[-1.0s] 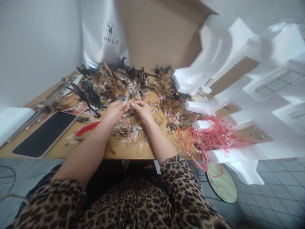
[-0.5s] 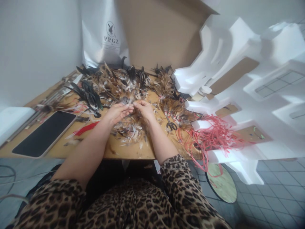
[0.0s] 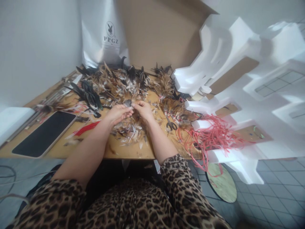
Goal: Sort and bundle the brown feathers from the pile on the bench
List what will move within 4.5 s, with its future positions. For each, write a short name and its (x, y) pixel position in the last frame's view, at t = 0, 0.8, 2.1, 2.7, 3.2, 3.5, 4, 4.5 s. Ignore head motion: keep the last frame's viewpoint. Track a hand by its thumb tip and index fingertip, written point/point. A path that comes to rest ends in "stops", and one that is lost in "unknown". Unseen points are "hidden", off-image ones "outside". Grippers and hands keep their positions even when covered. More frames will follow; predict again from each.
bunch of brown feathers: (128, 99) (119, 95) (125, 97) (120, 95) (126, 97) (128, 98) stops
left hand: (132, 109)/(132, 111) (125, 102)/(126, 103) (127, 105)/(126, 107) (125, 100)/(122, 104) (130, 103)/(129, 104) (131, 105)/(131, 106) stops
right hand: (132, 104)/(134, 106) (130, 115)/(128, 111) (135, 106)/(134, 105) (123, 108)/(126, 108) (132, 103)/(134, 105) stops

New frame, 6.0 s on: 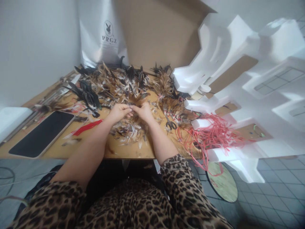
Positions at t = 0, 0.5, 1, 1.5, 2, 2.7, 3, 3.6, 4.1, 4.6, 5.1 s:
bunch of brown feathers: (135, 102) (128, 98) (125, 98) (118, 92) (116, 90) (117, 92) (118, 92) (119, 92) (127, 98) stops
left hand: (133, 111)/(133, 112) (130, 106)/(129, 107) (129, 104)/(130, 106) (124, 100)/(125, 101) (121, 98)/(123, 99) (122, 98)/(124, 99) (123, 99)/(124, 99) (124, 99)/(125, 100) (130, 107)/(130, 107) stops
right hand: (131, 106)/(132, 108) (131, 104)/(132, 102) (129, 108)/(131, 104) (129, 107)/(130, 105) (130, 128)/(133, 128) (132, 123)/(134, 124) (129, 129)/(131, 130) (134, 115)/(136, 116) (140, 106)/(141, 108) (145, 101)/(142, 108) (140, 108)/(142, 110)

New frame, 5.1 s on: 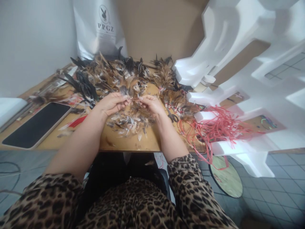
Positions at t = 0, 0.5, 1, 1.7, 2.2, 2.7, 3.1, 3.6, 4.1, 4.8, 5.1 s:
bunch of brown feathers: (125, 88) (124, 87) (123, 88) (123, 85) (129, 90) (127, 88) (130, 90) (132, 96) (128, 89) (131, 92) (133, 93)
left hand: (128, 98)/(129, 99) (128, 98)/(128, 99) (128, 98)/(128, 99) (127, 96)/(128, 96) (131, 100)/(133, 99) (130, 99)/(131, 98) (133, 101)/(132, 103) (139, 113)/(135, 115) (132, 98)/(132, 101) (133, 102)/(135, 102) (136, 103)/(134, 105)
right hand: (139, 98)/(141, 101) (147, 92)/(147, 93) (152, 89)/(154, 93) (145, 91)/(147, 97) (142, 91)/(143, 96) (145, 89)/(148, 94) (146, 88)/(147, 93) (132, 99)/(133, 102) (152, 90)/(154, 95) (144, 92)/(145, 96) (143, 92)/(144, 96)

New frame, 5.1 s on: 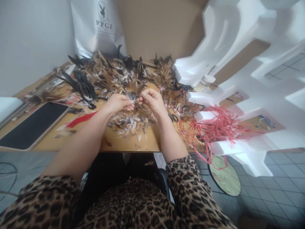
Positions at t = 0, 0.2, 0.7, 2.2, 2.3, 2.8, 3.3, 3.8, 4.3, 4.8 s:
bunch of brown feathers: (133, 92) (134, 94) (130, 97) (142, 91) (135, 86) (135, 98) (133, 91) (134, 89) (137, 92) (138, 93)
left hand: (135, 102)/(133, 104) (137, 106)/(135, 108) (131, 112)/(132, 116) (139, 103)/(138, 108) (134, 96)/(134, 101) (138, 113)/(135, 116) (135, 99)/(134, 100) (133, 101)/(134, 100) (136, 104)/(136, 104) (135, 103)/(135, 104)
right hand: (142, 92)/(143, 96) (138, 94)/(140, 98) (127, 107)/(128, 111) unknown

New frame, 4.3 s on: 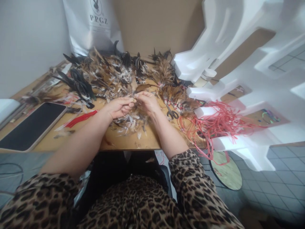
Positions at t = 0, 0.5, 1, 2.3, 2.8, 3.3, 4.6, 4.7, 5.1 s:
bunch of brown feathers: (135, 89) (137, 91) (136, 90) (134, 90) (134, 91) (133, 91) (135, 97) stops
left hand: (135, 101)/(134, 102) (134, 101)/(133, 102) (133, 97)/(134, 96) (136, 103)/(134, 102) (135, 102)/(134, 102) (132, 101)/(130, 98) (131, 105)/(135, 104) stops
right hand: (135, 95)/(136, 97) (136, 96)/(138, 98) (136, 97)/(136, 97) (136, 97)/(135, 100) (134, 98)/(136, 100) (133, 97)/(135, 101) (135, 107)/(134, 108) stops

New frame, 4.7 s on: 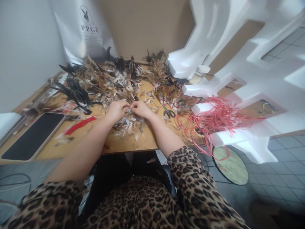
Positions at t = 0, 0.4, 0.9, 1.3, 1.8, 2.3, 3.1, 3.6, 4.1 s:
right hand: (131, 109)/(130, 111) (131, 109)/(130, 111) (131, 108)/(128, 106) (131, 107)/(129, 107) (130, 105)/(129, 106) (130, 107)/(126, 105) (134, 104)/(132, 105) (129, 100)/(129, 101) (131, 98)/(133, 99)

